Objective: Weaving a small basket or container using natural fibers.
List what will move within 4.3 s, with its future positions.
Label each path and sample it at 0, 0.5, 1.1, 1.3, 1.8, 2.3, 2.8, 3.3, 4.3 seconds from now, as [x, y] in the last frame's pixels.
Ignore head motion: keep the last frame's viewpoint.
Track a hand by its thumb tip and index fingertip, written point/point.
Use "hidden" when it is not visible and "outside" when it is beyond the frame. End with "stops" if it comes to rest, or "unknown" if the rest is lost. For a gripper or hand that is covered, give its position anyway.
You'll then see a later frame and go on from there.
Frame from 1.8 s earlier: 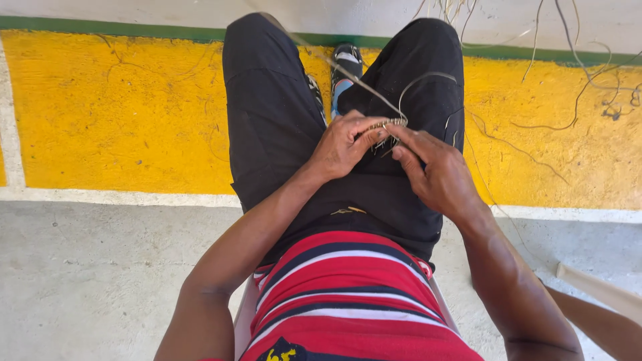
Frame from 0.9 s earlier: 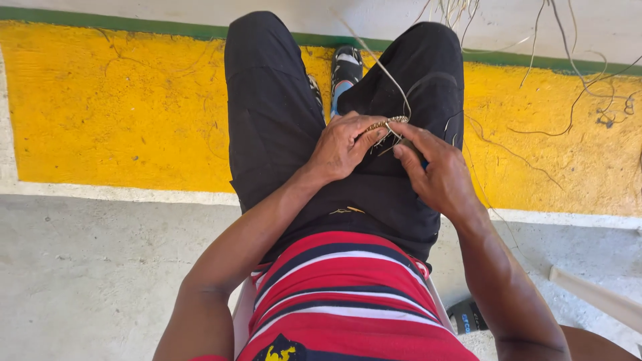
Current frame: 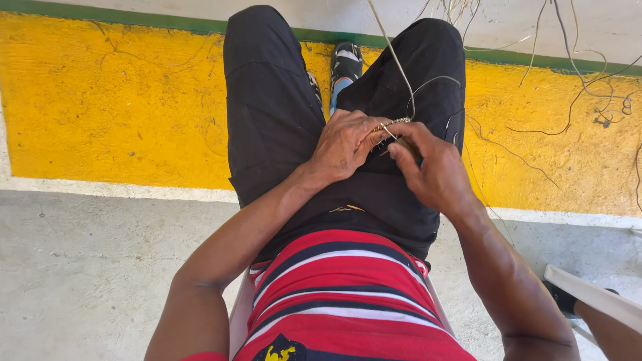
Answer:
small round woven fiber piece with trailing strands: [388, 125] [387, 124] [379, 121] [380, 121] [391, 127] [380, 136] [379, 137] [387, 136] [384, 128]
awl with blue and brown handle: [405, 145] [395, 179] [383, 216] [378, 227] stops
left hand: [385, 137]/[390, 124] [386, 134]/[391, 121] [378, 119]/[378, 110] [375, 118]/[374, 108] [372, 134]/[371, 120] [366, 146]/[364, 136] [378, 149]/[362, 138] [379, 137]/[391, 127] [373, 127]/[396, 119]
right hand: [392, 150]/[391, 129] [391, 151]/[389, 127] [382, 218]/[381, 189] [394, 214]/[392, 198] [403, 137]/[410, 129] [392, 150]/[395, 139] [393, 150]/[396, 142] [398, 143]/[402, 131] [414, 168]/[416, 154]

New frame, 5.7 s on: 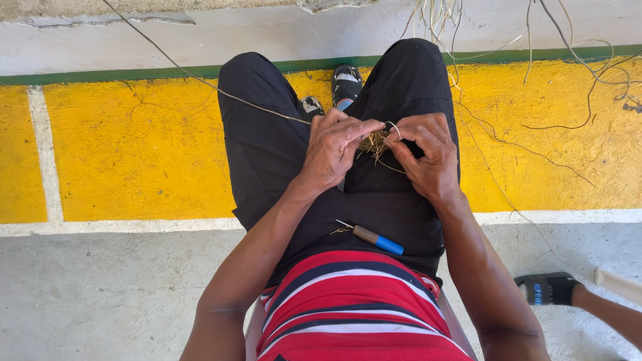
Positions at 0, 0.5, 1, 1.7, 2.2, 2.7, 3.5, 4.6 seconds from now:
left hand: [364, 137]/[381, 123] [364, 139]/[383, 125] [372, 140]/[378, 122] [371, 143]/[368, 136] [368, 133]/[368, 126] [367, 134]/[369, 131] [367, 130]/[374, 122] [366, 137]/[380, 130]
right hand: [388, 142]/[393, 137] [383, 141]/[387, 138] [397, 131]/[390, 127] [380, 138]/[373, 133] [380, 115]/[373, 106] [381, 63]/[383, 73] [385, 141]/[389, 132] [393, 116]/[386, 114]

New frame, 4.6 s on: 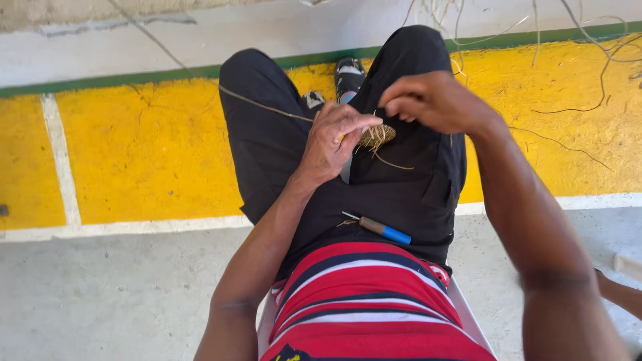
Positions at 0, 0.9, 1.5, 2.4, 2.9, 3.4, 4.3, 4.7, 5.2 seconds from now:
left hand: [365, 130]/[379, 122] [370, 130]/[368, 126] [365, 127]/[374, 119] [367, 124]/[372, 115] [365, 134]/[378, 126] [370, 129]/[366, 123] [364, 126]/[374, 118] [367, 128]/[378, 117] [368, 127]/[379, 115]
right hand: [392, 107]/[385, 106] [374, 95]/[381, 114] [390, 149]/[388, 140] [378, 130]/[384, 122] [376, 125]/[367, 118] [376, 108]/[371, 99] [389, 131]/[384, 119] [387, 132]/[392, 123] [384, 131]/[386, 123]

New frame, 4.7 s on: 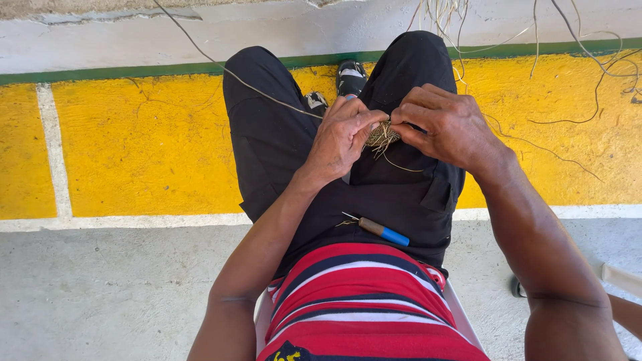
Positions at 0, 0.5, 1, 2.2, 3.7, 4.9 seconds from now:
left hand: [373, 126]/[385, 115] [374, 126]/[386, 114] [370, 130]/[385, 111] [381, 135]/[382, 130] [377, 142]/[379, 131] [374, 126]/[394, 112]
right hand: [394, 131]/[399, 122] [391, 130]/[394, 121] [388, 133]/[390, 121] [374, 100]/[400, 108] [397, 144]/[402, 131] [402, 132]/[402, 121]

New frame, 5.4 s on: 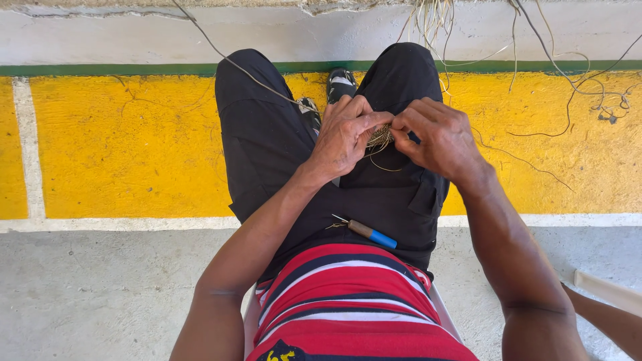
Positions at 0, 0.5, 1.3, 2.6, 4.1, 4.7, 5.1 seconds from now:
left hand: [374, 129]/[392, 116] [377, 133]/[389, 125] [374, 130]/[375, 129] [373, 128]/[390, 120] [377, 132]/[370, 130] [368, 135]/[384, 121] [369, 137]/[366, 123]
right hand: [396, 133]/[402, 128] [391, 127]/[383, 118] [391, 114]/[389, 122] [393, 135]/[397, 125] [381, 123]/[390, 128] [386, 136]/[387, 126] [384, 135]/[380, 125]

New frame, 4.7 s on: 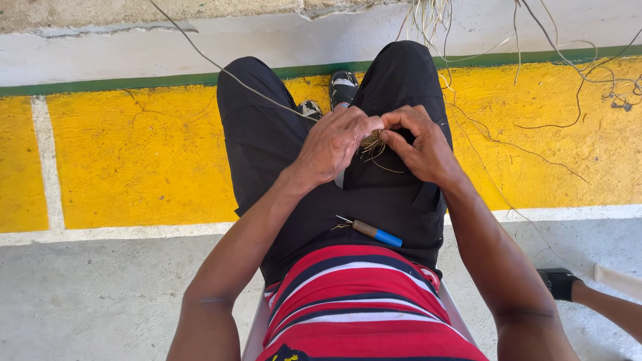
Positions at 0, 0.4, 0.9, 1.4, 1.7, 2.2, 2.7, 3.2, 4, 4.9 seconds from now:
small round woven fiber piece with trailing strands: [372, 137] [369, 136] [374, 138] [370, 134] [371, 134] [374, 136] [375, 137] [369, 127] [369, 105] [371, 106]
awl with blue and brown handle: [376, 233] [376, 233] [376, 233] [362, 230] [377, 213] [396, 162] [395, 161] [386, 144] [384, 212] [377, 195]
left hand: [362, 135]/[377, 121] [364, 137]/[360, 123] [370, 137]/[382, 125] [370, 128]/[365, 122] [370, 129]/[366, 123] [372, 132]/[368, 126] [371, 134]/[367, 129] [369, 127]/[367, 123] [368, 98]/[366, 94] [373, 107]/[369, 100]
right hand: [381, 135]/[382, 125] [379, 134]/[375, 125] [382, 131]/[382, 120] [362, 237]/[364, 224] [379, 220]/[381, 204] [384, 159]/[389, 136] [382, 161]/[388, 137] [380, 149]/[380, 128] [382, 225]/[381, 202] outside

